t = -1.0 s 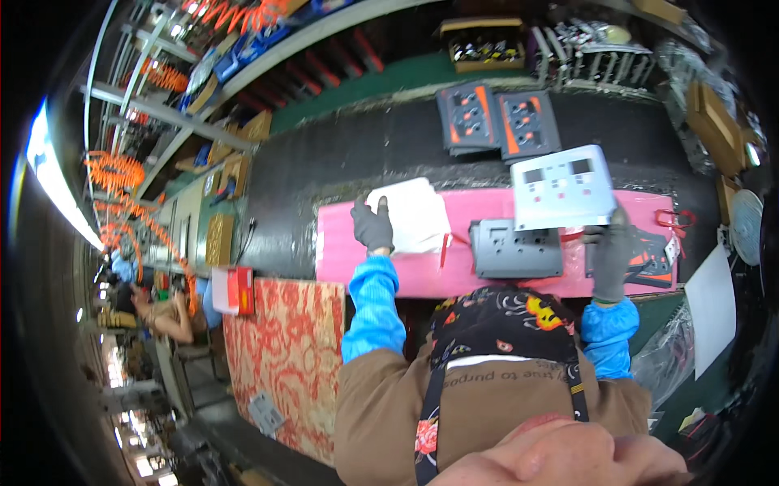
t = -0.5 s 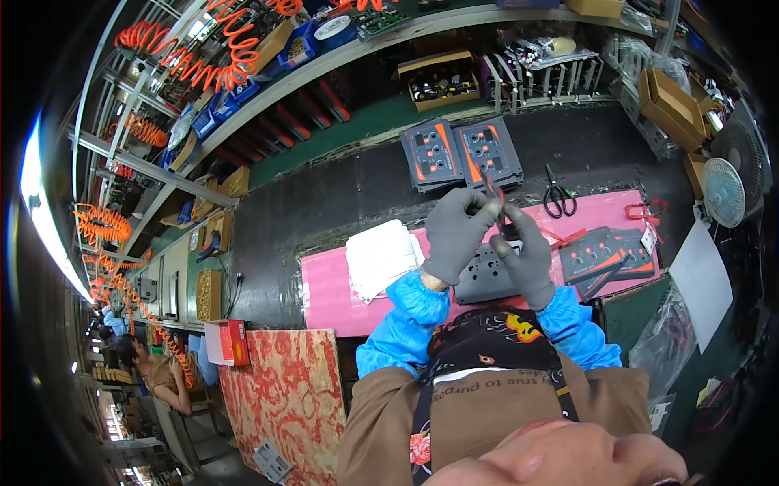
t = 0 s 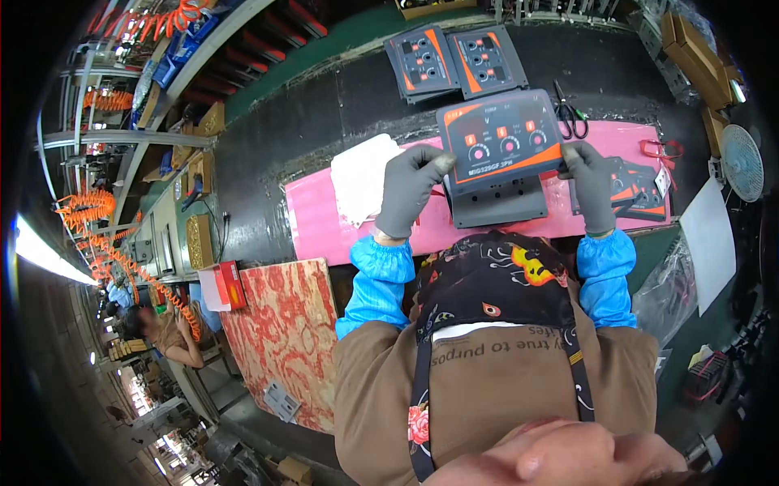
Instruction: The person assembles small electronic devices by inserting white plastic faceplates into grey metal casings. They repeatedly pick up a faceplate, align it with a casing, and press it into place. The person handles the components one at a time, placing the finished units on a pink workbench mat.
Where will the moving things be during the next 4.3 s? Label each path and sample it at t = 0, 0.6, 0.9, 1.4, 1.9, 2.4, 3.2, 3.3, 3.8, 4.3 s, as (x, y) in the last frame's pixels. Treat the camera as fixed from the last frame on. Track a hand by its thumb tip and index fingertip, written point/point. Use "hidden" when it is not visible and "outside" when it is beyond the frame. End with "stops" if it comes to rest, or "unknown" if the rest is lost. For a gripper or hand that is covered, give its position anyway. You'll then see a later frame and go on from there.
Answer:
grey and orange faceplate with white back: (500, 139) (495, 189) stops
left hand: (450, 158)/(449, 165) (453, 198)/(449, 204) (455, 198)/(451, 205) (455, 201)/(451, 206) (456, 201)/(450, 207) (455, 199)/(450, 205) (456, 200)/(451, 205) (456, 200)/(451, 205) (456, 200)/(450, 205) (458, 204)/(435, 205)
right hand: (566, 147)/(559, 152) (546, 201)/(549, 203) (546, 202)/(549, 204) (545, 202)/(548, 206) (546, 203)/(548, 205) (545, 202)/(548, 205) (546, 203)/(548, 206) (545, 203)/(549, 206) (546, 203)/(550, 207) (552, 204)/(556, 202)

